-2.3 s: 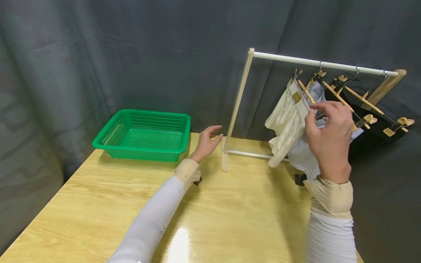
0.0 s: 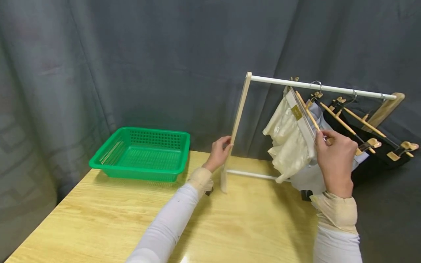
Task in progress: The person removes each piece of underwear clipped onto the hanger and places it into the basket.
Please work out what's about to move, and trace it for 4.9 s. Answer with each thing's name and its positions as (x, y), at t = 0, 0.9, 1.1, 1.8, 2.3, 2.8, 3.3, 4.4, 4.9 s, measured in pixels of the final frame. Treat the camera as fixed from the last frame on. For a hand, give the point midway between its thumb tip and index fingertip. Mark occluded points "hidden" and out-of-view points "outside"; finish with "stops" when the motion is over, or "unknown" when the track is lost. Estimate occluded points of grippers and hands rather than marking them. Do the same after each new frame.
cream underwear: (291, 136) (271, 175) (268, 181) (263, 195) (255, 197) (247, 190) (237, 180) (226, 174) (225, 173)
wooden clip hanger: (308, 112) (276, 152) (271, 158) (262, 176) (244, 176) (235, 167) (232, 159) (228, 154) (227, 154)
left hand: (236, 141) (235, 141) (233, 143) (227, 153) (218, 155) (209, 150) (201, 146) (195, 142) (195, 143)
right hand: (323, 131) (298, 169) (295, 177) (291, 197) (274, 193) (267, 179) (261, 166) (257, 158) (258, 158)

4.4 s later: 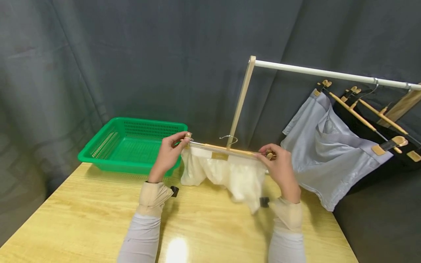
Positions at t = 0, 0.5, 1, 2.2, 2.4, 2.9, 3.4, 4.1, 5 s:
cream underwear: (225, 172) (225, 171) (220, 174) (214, 172) (214, 172) (215, 174) (214, 178) (221, 196) (222, 197)
left hand: (191, 137) (191, 138) (190, 138) (192, 138) (193, 140) (192, 139) (190, 142) (190, 144) (202, 147)
right hand: (260, 155) (261, 155) (252, 157) (234, 152) (234, 153) (234, 153) (233, 156) (233, 158) (236, 161)

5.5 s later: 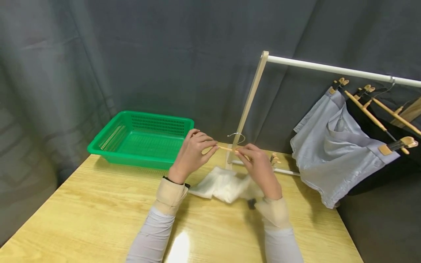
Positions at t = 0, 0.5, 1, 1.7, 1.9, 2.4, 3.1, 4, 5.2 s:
cream underwear: (225, 186) (225, 185) (225, 186) (232, 183) (233, 183) (233, 185) stops
wooden clip hanger: (233, 150) (231, 152) (230, 152) (227, 147) (227, 146) (225, 147) (226, 148) (225, 146) (232, 151)
right hand: (238, 154) (239, 156) (237, 155) (274, 145) (271, 147) (265, 151) (266, 153) (267, 152) (252, 148)

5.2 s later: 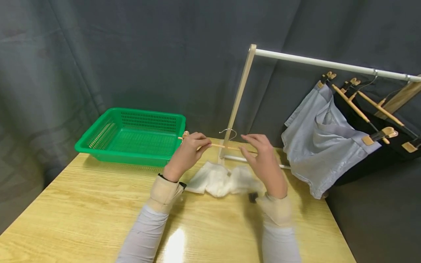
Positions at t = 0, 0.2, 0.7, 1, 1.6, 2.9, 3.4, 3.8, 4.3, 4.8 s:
cream underwear: (222, 180) (222, 180) (222, 180) (222, 180) (222, 180) (229, 191) (227, 198) (223, 198) (216, 191) (201, 178)
wooden clip hanger: (223, 146) (225, 148) (228, 149) (227, 148) (235, 146) (237, 145) (238, 146) (243, 145) (247, 149) (262, 153)
left hand: (214, 147) (216, 148) (218, 149) (218, 148) (229, 173) (225, 188) (227, 186) (227, 189) (219, 183) (206, 169)
right hand: (243, 143) (232, 150) (234, 152) (233, 151) (239, 148) (241, 148) (243, 150) (247, 149) (251, 152) (266, 156)

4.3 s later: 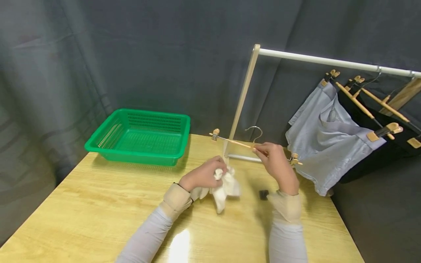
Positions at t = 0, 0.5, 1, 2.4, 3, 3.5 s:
cream underwear: (222, 186) (209, 172) (203, 163) (163, 133) (156, 132) (154, 135)
wooden clip hanger: (252, 148) (267, 151) (277, 150) (285, 110) (286, 87) (284, 78)
left hand: (224, 181) (212, 167) (203, 157) (166, 123) (156, 123) (154, 130)
right hand: (256, 150) (271, 154) (281, 151) (290, 109) (289, 85) (289, 76)

